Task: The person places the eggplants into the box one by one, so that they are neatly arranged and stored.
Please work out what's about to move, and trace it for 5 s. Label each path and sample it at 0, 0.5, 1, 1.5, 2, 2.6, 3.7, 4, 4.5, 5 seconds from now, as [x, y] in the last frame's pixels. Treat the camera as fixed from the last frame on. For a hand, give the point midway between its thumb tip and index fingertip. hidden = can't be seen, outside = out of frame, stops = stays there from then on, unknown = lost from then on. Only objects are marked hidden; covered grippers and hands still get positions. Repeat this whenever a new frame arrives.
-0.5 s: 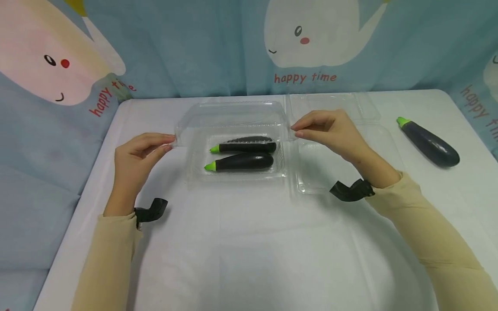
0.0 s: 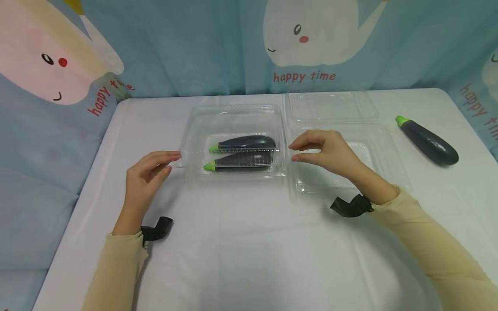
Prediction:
left hand: [167, 161] [175, 170] [176, 172] [181, 177] [183, 177] [182, 176] [230, 204] [255, 208] [298, 199] [306, 193]
right hand: [287, 154] [284, 163] [285, 165] [285, 165] [285, 166] [285, 166] [322, 156] [337, 154] [357, 146] [385, 138]

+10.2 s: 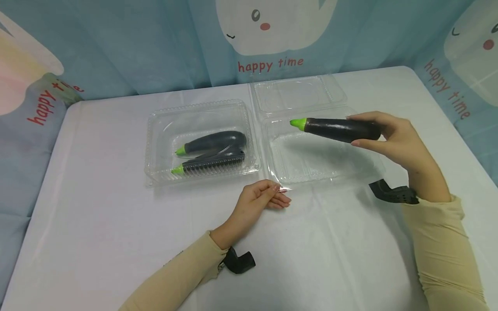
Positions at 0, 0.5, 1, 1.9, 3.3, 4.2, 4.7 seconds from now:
dark purple eggplant with green stem: [338, 130] [323, 146] [317, 157] [310, 158] stops
right hand: [350, 131] [333, 146] [324, 158] [355, 130] [354, 96] [337, 92] [335, 92]

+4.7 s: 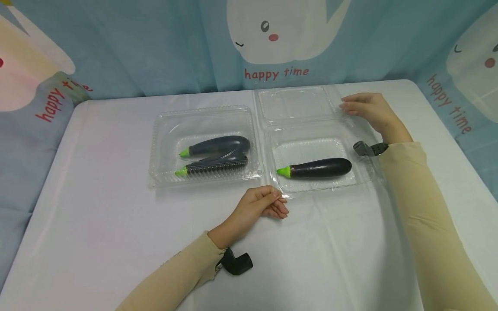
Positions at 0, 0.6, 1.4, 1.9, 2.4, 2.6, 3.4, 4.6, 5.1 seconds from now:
clear plastic clamshell box: [312, 143] [313, 141] [315, 137] [321, 138] [321, 145] stops
left hand: [280, 201] [280, 200] [280, 198] [280, 197] [281, 197] [281, 196] [279, 192] [283, 195] [284, 190]
right hand: [340, 102] [346, 101] [360, 97] [363, 104] [367, 112] [364, 117] [361, 123] [360, 124] [369, 126]

